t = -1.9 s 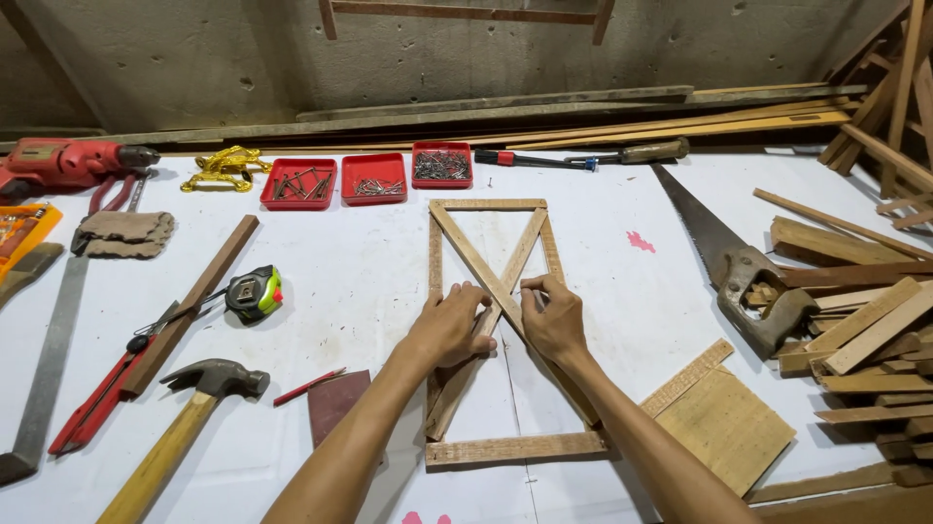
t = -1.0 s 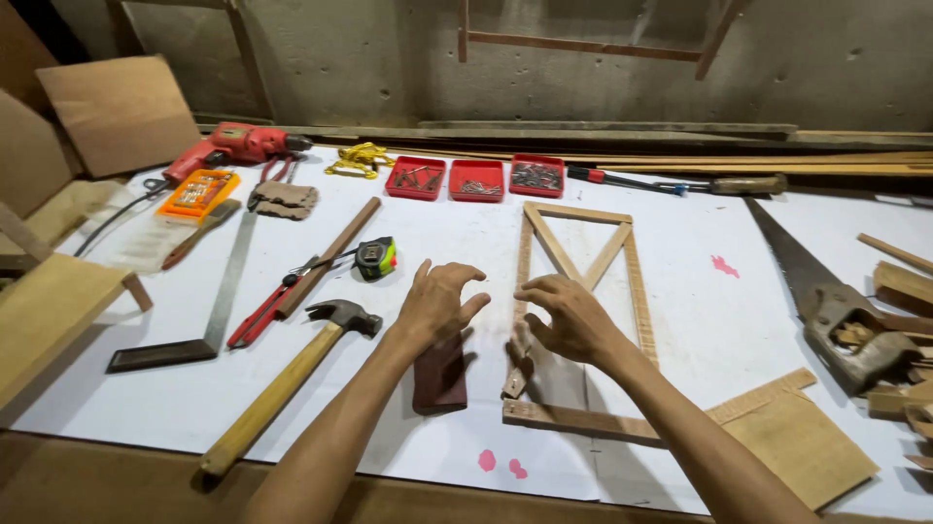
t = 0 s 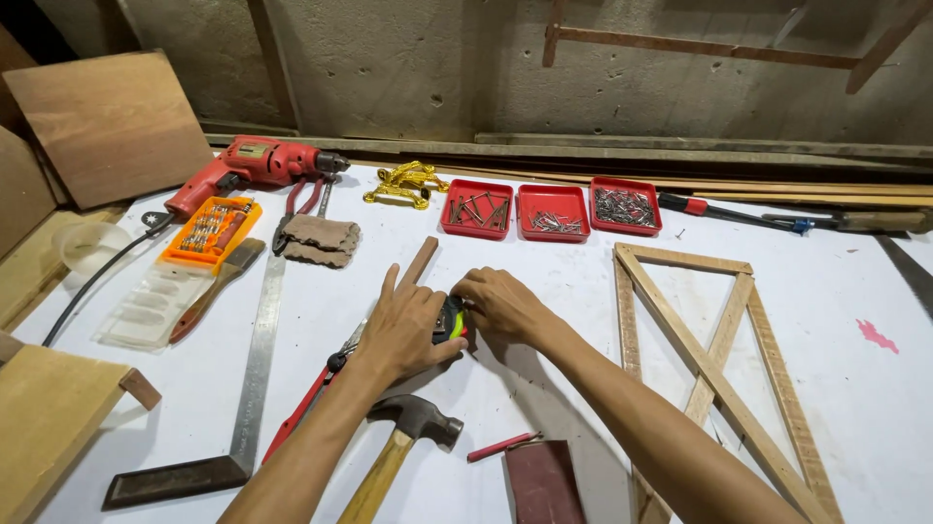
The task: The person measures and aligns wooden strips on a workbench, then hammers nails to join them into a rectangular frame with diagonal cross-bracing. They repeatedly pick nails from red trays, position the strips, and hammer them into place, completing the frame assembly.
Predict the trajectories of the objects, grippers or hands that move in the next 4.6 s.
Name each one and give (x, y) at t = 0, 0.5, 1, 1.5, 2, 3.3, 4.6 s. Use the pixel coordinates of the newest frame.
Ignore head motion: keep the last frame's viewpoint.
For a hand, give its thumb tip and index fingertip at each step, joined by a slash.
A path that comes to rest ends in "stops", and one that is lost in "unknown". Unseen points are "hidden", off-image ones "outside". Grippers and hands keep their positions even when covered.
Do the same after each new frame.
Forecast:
black and green tape measure: (449, 320) (518, 342) (667, 418) (632, 416) (606, 361) (601, 317) (629, 276)
left hand: (465, 350)/(438, 304) (547, 377)/(531, 327) (747, 470)/(707, 432) (693, 406)/(664, 428) (648, 349)/(625, 355) (638, 305)/(615, 319) (677, 272)/(660, 272)
right hand: (464, 311)/(456, 296) (551, 349)/(555, 336) (836, 447)/(833, 436) (799, 420)/(782, 400) (739, 352)/(735, 338) (733, 340)/(744, 325) (734, 290)/(732, 296)

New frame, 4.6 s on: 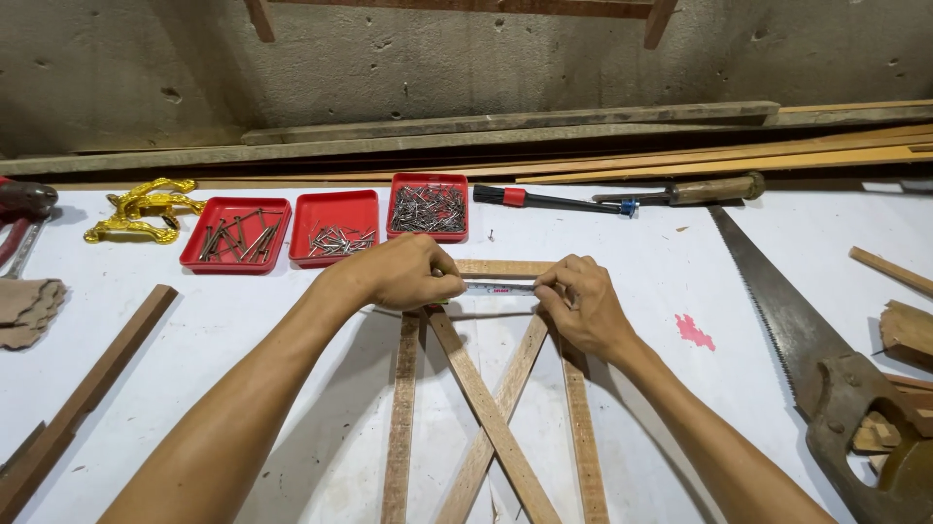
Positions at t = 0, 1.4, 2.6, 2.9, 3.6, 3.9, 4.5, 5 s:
black and green tape measure: (426, 288) (382, 277) (385, 280) (386, 280) (365, 273) (343, 311) (298, 523) outside
left hand: (454, 288)/(449, 283) (401, 274)/(395, 279) (401, 276)/(397, 280) (401, 275)/(396, 281) (385, 284)/(387, 280) (362, 324)/(367, 318) outside/(327, 477) outside
right hand: (539, 290)/(541, 296) (534, 327)/(557, 284) (534, 325)/(553, 279) (533, 325)/(559, 276) (539, 320)/(556, 278) (547, 347)/(555, 281) (514, 488)/(499, 464) outside

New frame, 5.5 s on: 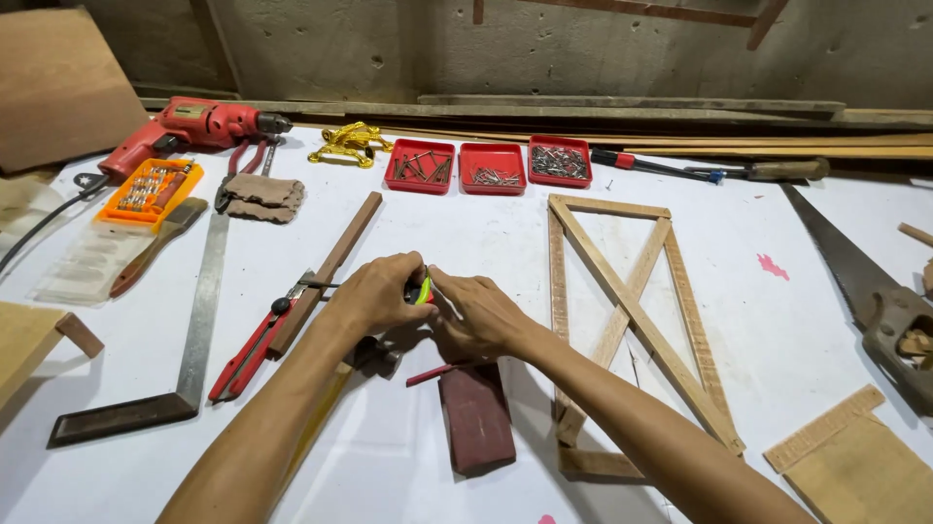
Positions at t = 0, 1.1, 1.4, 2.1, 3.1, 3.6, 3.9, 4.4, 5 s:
black and green tape measure: (418, 288) (393, 282) stops
small metal nail: hidden hidden hidden hidden (638, 338) (681, 237) (679, 208) (663, 207) (660, 211)
left hand: (432, 312)/(411, 282) (507, 345)/(495, 321) (610, 368)/(599, 356) (588, 359)/(596, 363) (639, 349)/(632, 347) (680, 257)/(672, 243) (663, 235)/(662, 218) (656, 238)/(649, 214) (657, 238)/(649, 216)
right hand: (441, 315)/(431, 266) (562, 328)/(559, 319) (644, 347)/(639, 341) (639, 336)/(645, 333) (649, 345)/(635, 336) (693, 241)/(685, 241) (688, 213)/(684, 204) (668, 208)/(663, 207) (666, 214)/(662, 211)

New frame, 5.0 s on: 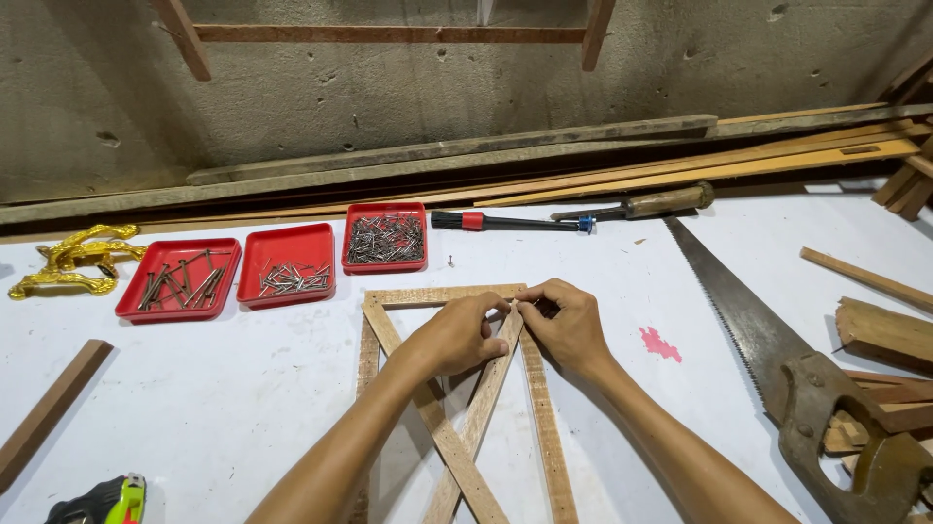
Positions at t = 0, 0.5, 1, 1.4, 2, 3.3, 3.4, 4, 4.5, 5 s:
claw hammer with wooden handle: outside outside outside outside outside (422, 439) (428, 420) (423, 328) (458, 304) (460, 305)
left hand: (507, 348)/(502, 311) (514, 333)/(507, 311) (439, 461)/(432, 403) outside outside outside outside (411, 364)/(411, 344) (443, 321)/(475, 265) (445, 325)/(477, 264)
right hand: (523, 304)/(520, 298) (546, 318)/(538, 285) (490, 429)/(477, 374) outside outside outside outside/(531, 505) (494, 398)/(499, 327) (501, 408)/(500, 334) (504, 412)/(499, 337)

